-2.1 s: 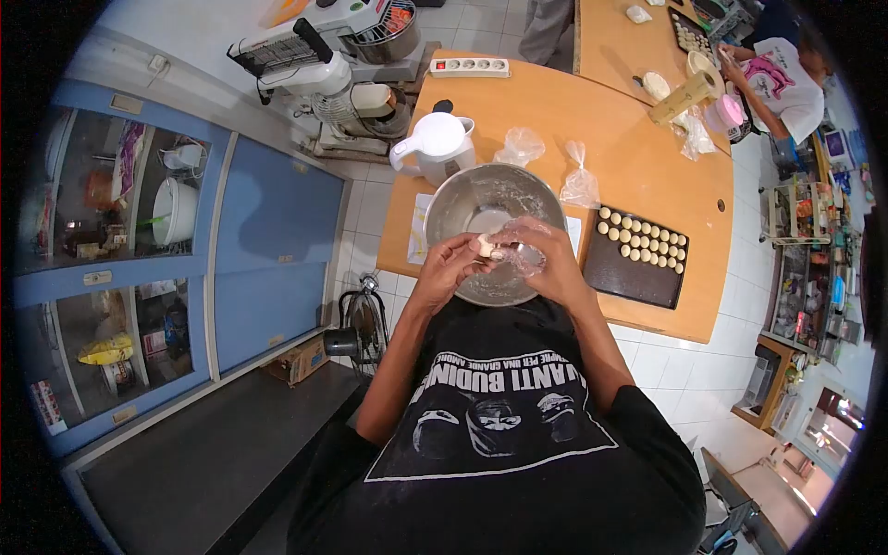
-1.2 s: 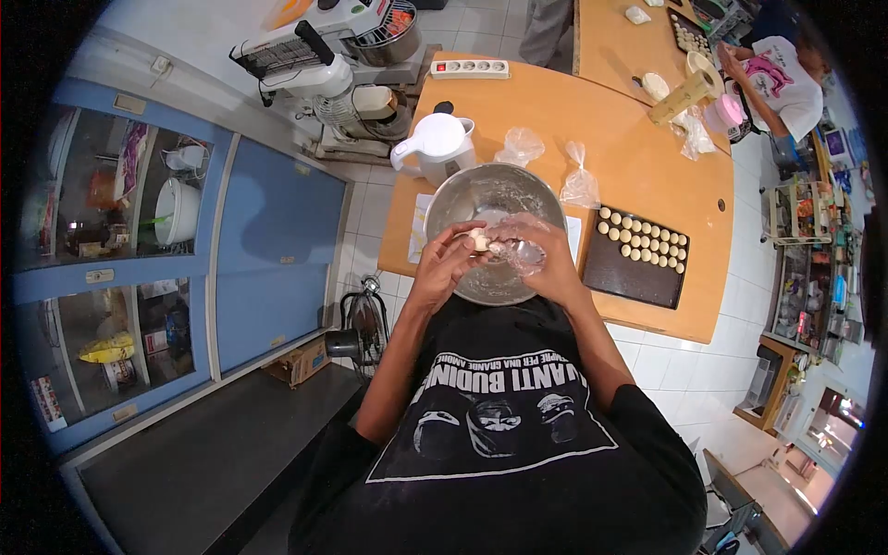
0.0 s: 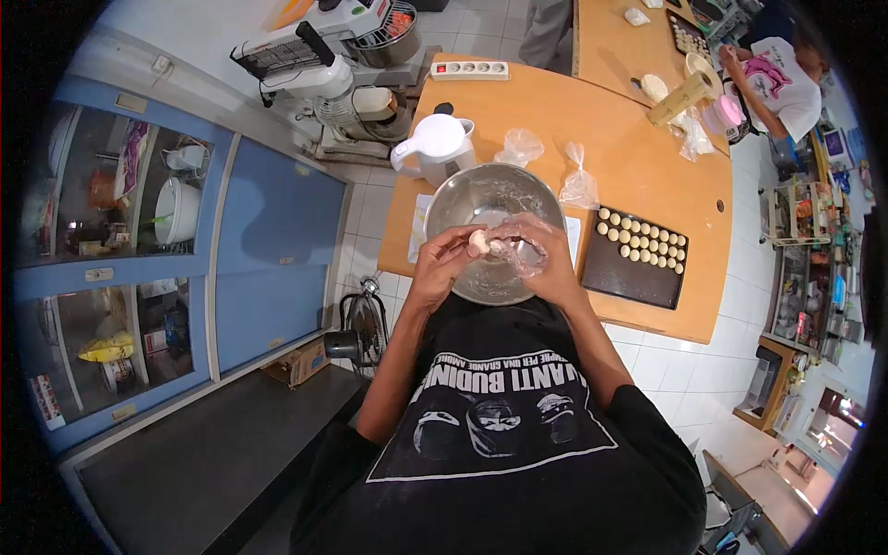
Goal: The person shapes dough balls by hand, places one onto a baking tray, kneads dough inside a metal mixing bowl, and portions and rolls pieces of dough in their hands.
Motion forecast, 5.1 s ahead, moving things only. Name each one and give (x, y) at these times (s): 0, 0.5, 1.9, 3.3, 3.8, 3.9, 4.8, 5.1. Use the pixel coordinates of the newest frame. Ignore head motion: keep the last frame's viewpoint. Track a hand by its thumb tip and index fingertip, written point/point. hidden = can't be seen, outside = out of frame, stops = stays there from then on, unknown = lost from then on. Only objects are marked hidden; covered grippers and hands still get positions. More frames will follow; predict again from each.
left hand: (476, 248)/(479, 226) (466, 243)/(475, 224) (466, 240)/(489, 235) (475, 247)/(493, 238) (481, 252)/(496, 241) (478, 248)/(491, 234) stops

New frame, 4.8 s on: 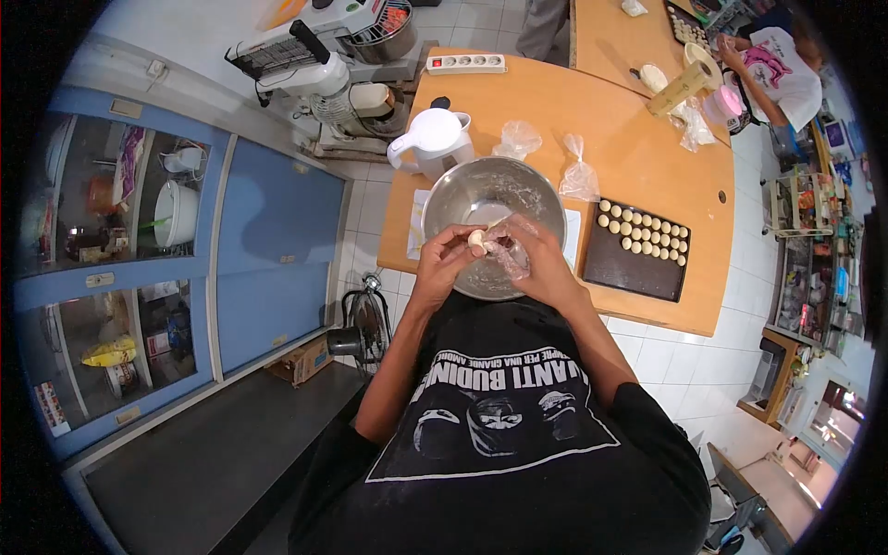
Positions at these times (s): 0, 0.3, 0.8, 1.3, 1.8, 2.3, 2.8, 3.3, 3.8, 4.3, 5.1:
left hand: (480, 248)/(481, 228) (473, 240)/(486, 231) (478, 248)/(490, 237) (474, 249)/(488, 245) (479, 247)/(485, 223) (465, 233)/(480, 221) (465, 238)/(477, 219) (474, 256)/(471, 226) (472, 242)/(469, 219) (478, 240)/(478, 212) (469, 242)/(475, 223)
right hand: (506, 257)/(497, 229) (506, 258)/(495, 232) (510, 260)/(496, 233) (510, 264)/(491, 239) (500, 254)/(497, 230) (494, 257)/(484, 230) (490, 259)/(483, 232) (496, 248)/(492, 229) (490, 251)/(487, 229) (493, 243)/(497, 224) (506, 250)/(500, 223)

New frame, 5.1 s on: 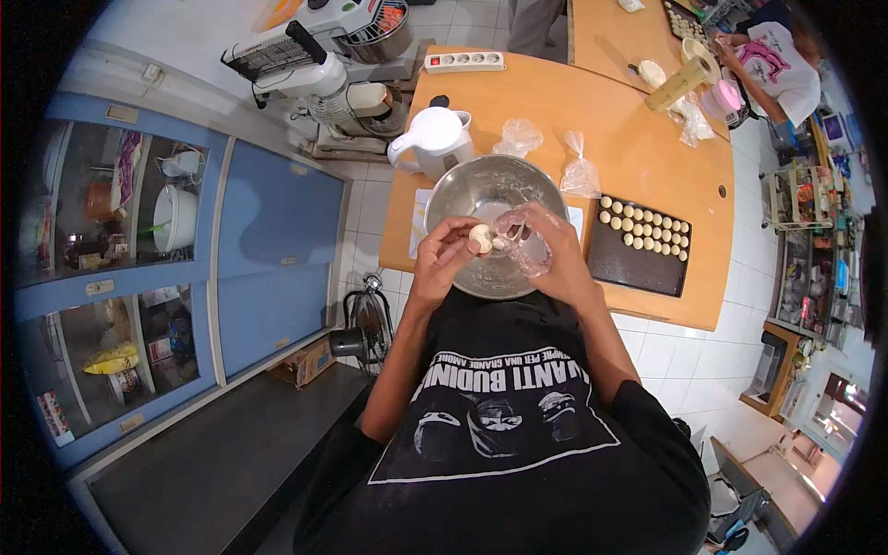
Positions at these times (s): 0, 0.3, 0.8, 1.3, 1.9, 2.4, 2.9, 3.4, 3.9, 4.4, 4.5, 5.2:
left hand: (474, 241)/(479, 222) (475, 247)/(484, 237) (480, 239)/(490, 234) (472, 231)/(483, 230) (475, 237)/(484, 228) (483, 247)/(478, 225) (476, 242)/(487, 235) (481, 244)/(490, 237) (483, 242)/(485, 228) (483, 244)/(477, 222) (483, 243)/(478, 222) (474, 232)/(478, 214)

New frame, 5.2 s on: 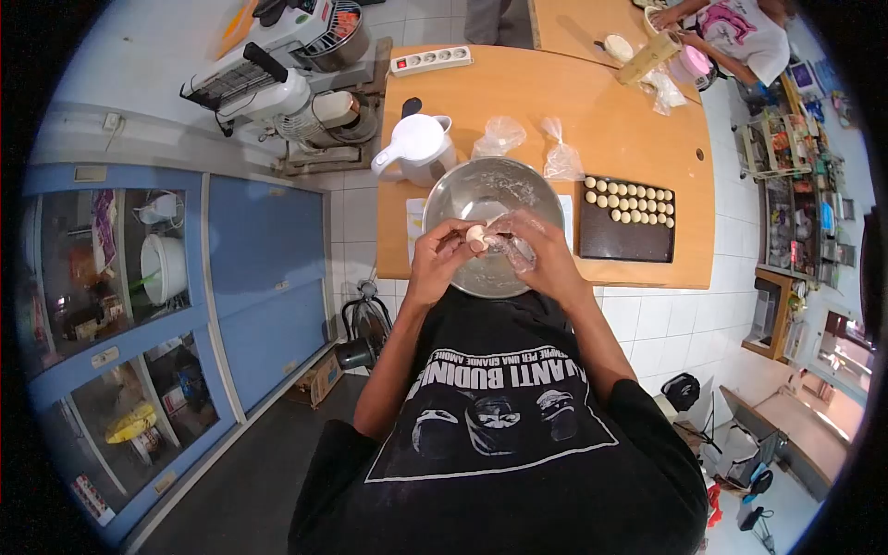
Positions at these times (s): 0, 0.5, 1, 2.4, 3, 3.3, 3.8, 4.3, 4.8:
small pale dough ball: (476, 236) (487, 246) (504, 230) (472, 228) hidden hidden hidden hidden hidden
left hand: (479, 244)/(480, 224) (481, 245)/(494, 238) (498, 237)/(510, 219) (451, 165)/(505, 156) (466, 189)/(500, 154) (475, 212)/(505, 161) (453, 190)/(484, 141) (470, 212)/(496, 150) (445, 190)/(479, 145)
right hand: (507, 246)/(499, 228) (513, 265)/(503, 237) (525, 255)/(525, 232) (477, 245)/(478, 214) (472, 223)/(482, 154) (502, 199)/(514, 127) (465, 241)/(483, 162) (504, 194)/(529, 131) (485, 224)/(502, 163)

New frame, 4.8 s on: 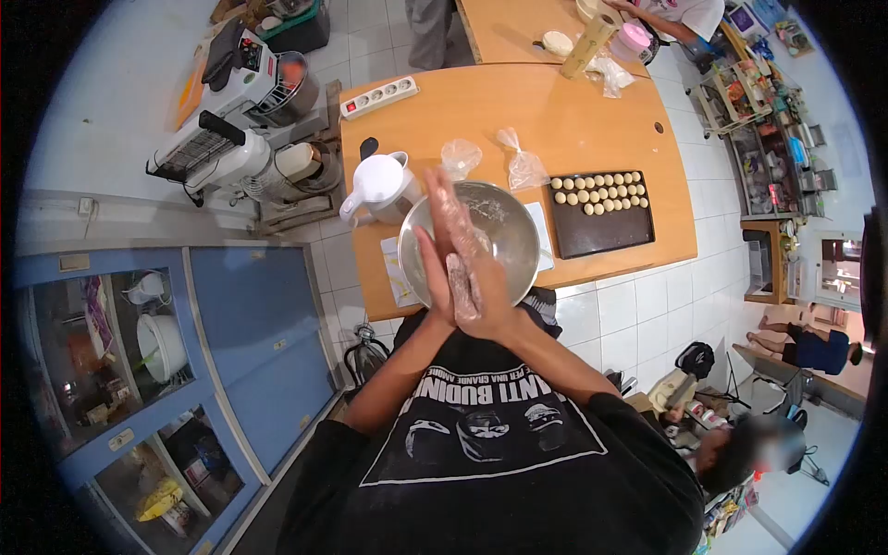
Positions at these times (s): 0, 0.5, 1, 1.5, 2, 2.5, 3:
left hand: (406, 232)/(433, 179) (419, 219)/(455, 177) (426, 226)/(460, 183) (382, 215)/(424, 162) (408, 228)/(454, 183) (394, 215)/(444, 174) (428, 236)/(490, 203)
right hand: (452, 256)/(455, 193) (466, 232)/(470, 175) (454, 239)/(450, 185) (452, 245)/(442, 197) (454, 246)/(445, 204) (442, 268)/(430, 224) (441, 273)/(438, 231)

